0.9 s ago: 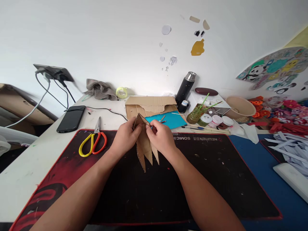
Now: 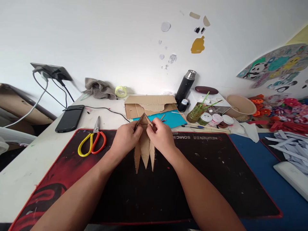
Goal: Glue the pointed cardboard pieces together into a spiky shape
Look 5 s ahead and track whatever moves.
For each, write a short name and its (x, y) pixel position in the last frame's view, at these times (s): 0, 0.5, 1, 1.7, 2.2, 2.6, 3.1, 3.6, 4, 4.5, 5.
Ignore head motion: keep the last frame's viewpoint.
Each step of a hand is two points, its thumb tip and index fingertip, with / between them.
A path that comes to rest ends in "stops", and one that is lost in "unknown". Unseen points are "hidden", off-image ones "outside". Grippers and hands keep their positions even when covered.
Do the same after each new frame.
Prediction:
spiky brown cardboard shape: (145, 141) (145, 140) (137, 125) (136, 124) (103, 110) (100, 108) (88, 106) (97, 109) (103, 111) (132, 121) (134, 124)
yellow hot glue gun: hidden hidden hidden hidden (145, 134) (144, 134) (145, 119) (133, 128) (134, 130) hidden hidden
left hand: (139, 127)/(137, 132) (144, 128)/(145, 117) (133, 118)/(135, 117) (132, 116)/(133, 113) (101, 104)/(98, 107) (97, 103)/(94, 104) (87, 101)/(78, 112) unknown
right hand: (149, 125)/(154, 130) (150, 124)/(155, 128) (144, 124)/(145, 129) (143, 126)/(144, 134) (146, 130)/(151, 127) (148, 141)/(153, 141) (144, 125)/(148, 129) (132, 134)/(138, 132) (131, 132)/(136, 131) (146, 118)/(144, 128) (144, 120)/(146, 127)

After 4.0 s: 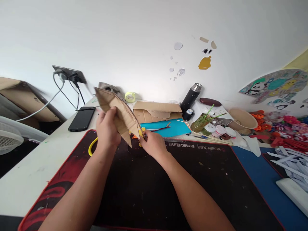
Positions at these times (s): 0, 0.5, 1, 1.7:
spiky brown cardboard shape: (119, 115) (142, 127) (145, 129) (148, 128)
left hand: (117, 107)/(112, 111) (142, 118)/(142, 117) (147, 120)/(146, 119) (147, 120)/(149, 116)
right hand: (139, 136)/(143, 136) (157, 125)/(153, 133) (155, 126)/(155, 133) (155, 126)/(156, 136)

